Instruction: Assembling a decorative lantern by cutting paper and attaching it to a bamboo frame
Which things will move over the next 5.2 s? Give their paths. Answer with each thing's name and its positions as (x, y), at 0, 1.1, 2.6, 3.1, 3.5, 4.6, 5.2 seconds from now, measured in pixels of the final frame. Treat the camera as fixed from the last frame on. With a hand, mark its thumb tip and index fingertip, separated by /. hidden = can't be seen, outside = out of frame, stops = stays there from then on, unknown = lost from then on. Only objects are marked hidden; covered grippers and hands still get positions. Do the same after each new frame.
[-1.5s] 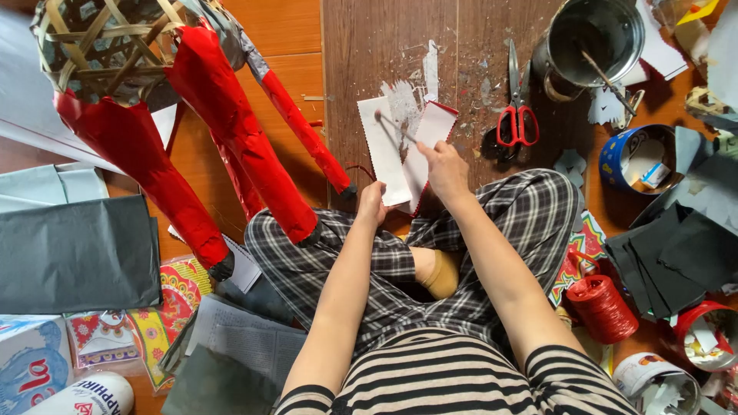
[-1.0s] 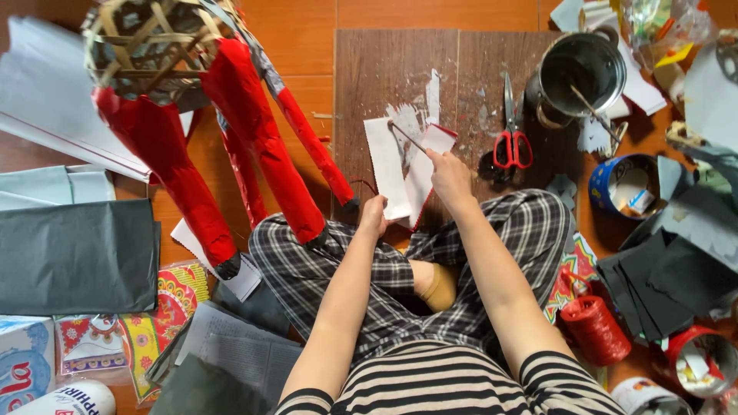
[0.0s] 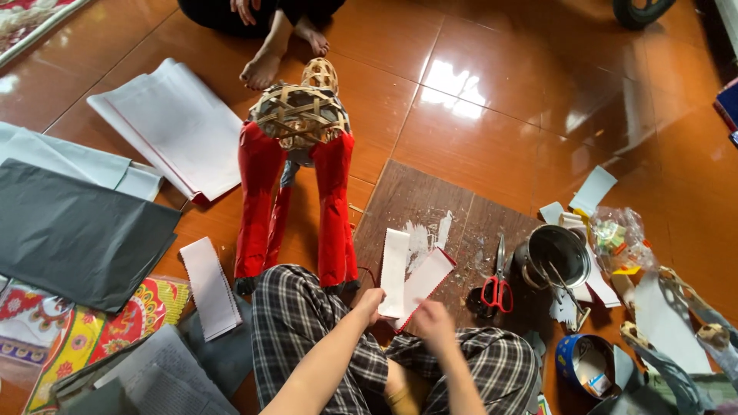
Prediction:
red paper strip with white back: (394, 272) (386, 259) (387, 264) (389, 265) (389, 266) (389, 266) (391, 290)
left hand: (387, 291)/(391, 292) (320, 235)/(331, 222) (377, 300)/(382, 282) (386, 299)/(382, 296) (387, 302)/(388, 292) (385, 299)/(389, 286) (385, 299)/(385, 295)
right hand: (416, 313)/(415, 300) (403, 292)/(404, 290) (392, 294)/(402, 297) (390, 302)/(398, 302) (388, 303)/(394, 302) (387, 302)/(391, 299) (397, 295)/(395, 277)

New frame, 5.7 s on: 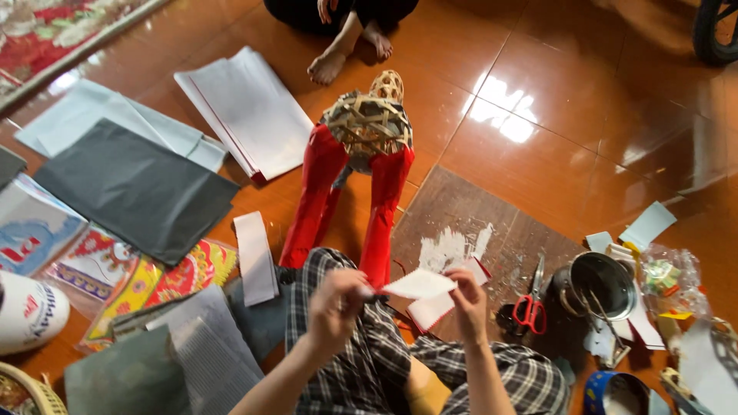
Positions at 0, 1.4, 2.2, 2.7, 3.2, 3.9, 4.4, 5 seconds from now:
red paper strip with white back: (417, 285) (346, 130) (329, 135) (327, 141) (330, 129) (358, 157) stops
bamboo horse frame with red legs: (363, 138) (363, 138) (341, 136) (338, 138) (337, 122) (362, 139) stops
left hand: (365, 287)/(366, 285) (289, 134)/(297, 148) (286, 124)/(305, 146) (287, 145)/(301, 155) (288, 134)/(301, 144) (257, 158)/(282, 164) (387, 321)/(402, 324) (417, 297)/(418, 296)
right hand: (446, 286)/(446, 280) (405, 160)/(393, 170) (390, 156)/(387, 162) (383, 167)/(358, 174) (380, 163)/(388, 146) (401, 209)/(407, 191) (443, 308)/(447, 302) (440, 310)/(441, 306)

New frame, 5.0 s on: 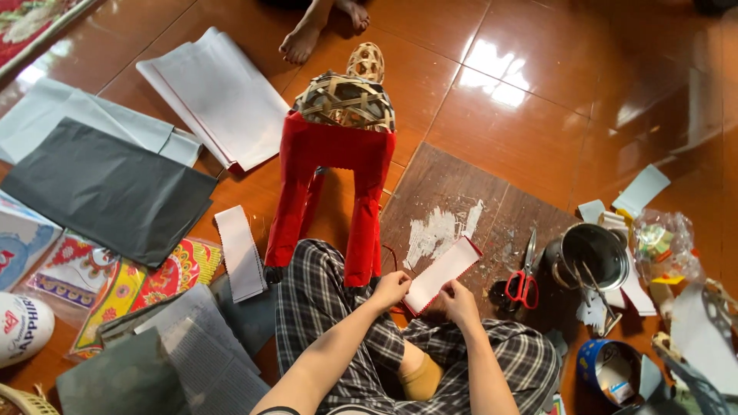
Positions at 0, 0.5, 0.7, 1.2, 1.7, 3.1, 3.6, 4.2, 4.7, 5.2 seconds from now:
right hand: (438, 294)/(439, 290) (439, 294)/(441, 292) (438, 293)/(440, 291) (438, 293)/(440, 289) (439, 292)/(442, 292) (423, 290)/(426, 287) (423, 287)/(428, 288) (405, 300)/(409, 290) (420, 296)/(421, 299) (421, 298)/(421, 299)

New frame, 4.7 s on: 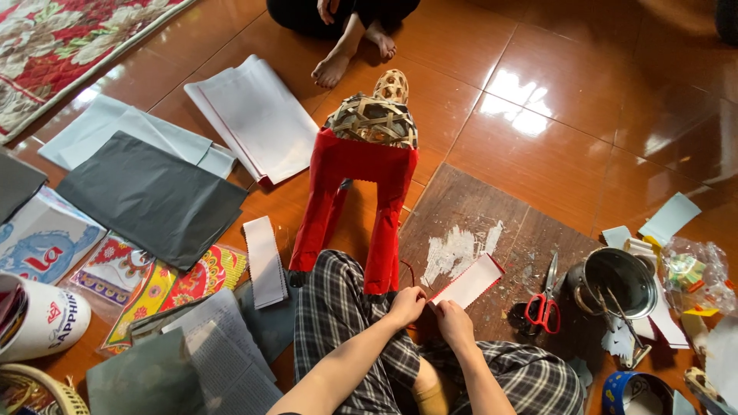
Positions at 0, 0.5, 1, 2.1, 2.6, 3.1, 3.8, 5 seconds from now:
red paper strip with white back: (467, 284) (466, 283) (466, 285) (439, 271) (430, 268) (426, 274) (426, 275) (431, 278)
right hand: (437, 310)/(439, 313) (438, 311)/(439, 312) (434, 309)/(433, 306) (443, 301)/(444, 298) (424, 313)/(420, 304) (451, 306)/(460, 295) (456, 306)/(466, 295) (612, 324)/(619, 318)

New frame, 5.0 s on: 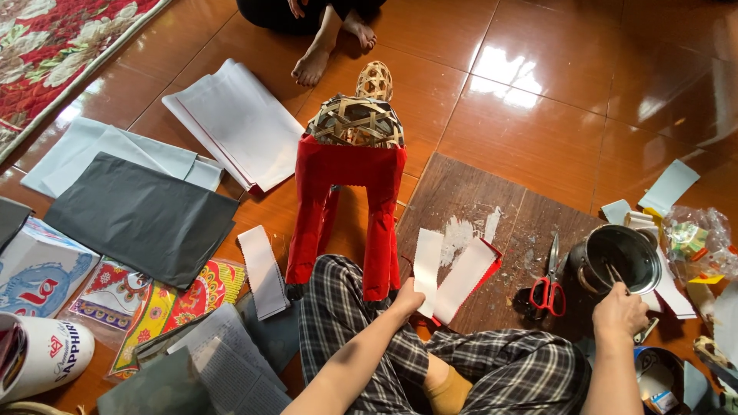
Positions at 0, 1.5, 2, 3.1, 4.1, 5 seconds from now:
wooden glue stick: (613, 284) (437, 248) (454, 331) (457, 251) hidden (609, 295)
left hand: (420, 297)/(422, 282) (421, 299)/(417, 297) stops
right hand: (611, 299)/(617, 292) (452, 286)/(443, 269) (465, 367)/(460, 348) (465, 280)/(457, 262) (498, 283)/(488, 266) (427, 329)/(423, 316)

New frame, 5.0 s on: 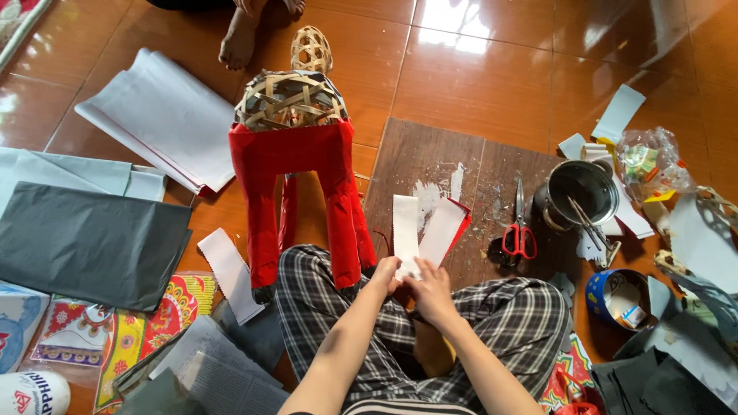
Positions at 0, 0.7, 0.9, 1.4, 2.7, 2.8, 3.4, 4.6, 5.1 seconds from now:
red paper strip with white back: (406, 235) (400, 237) (397, 240) (382, 244) (271, 124) (272, 125) (265, 131) (264, 110) (264, 110)
stack of red and white paper strips: (441, 236) (441, 236) (441, 236) (441, 236) (441, 236) (441, 236) (441, 236) (441, 236) (418, 228)
bamboo horse frame with red legs: (292, 122) (292, 122) (292, 122) (292, 122) (292, 122) (292, 122) (266, 123) (266, 107) (266, 107)
left hand: (405, 256)/(397, 254) (400, 269)/(397, 253) (395, 273)/(396, 269) (399, 261)/(399, 259) (197, 130)/(200, 106) (196, 129)/(202, 108) (199, 138)/(204, 117) (188, 142)/(203, 141) (398, 265)/(405, 252)
right hand: (408, 290)/(402, 278) (404, 273)/(411, 272) (402, 276)/(410, 267) (398, 273)/(411, 242) (336, 122)/(341, 131) (334, 124)/(344, 116) (329, 132)/(324, 114) (335, 154)/(347, 127) (403, 254)/(410, 252)

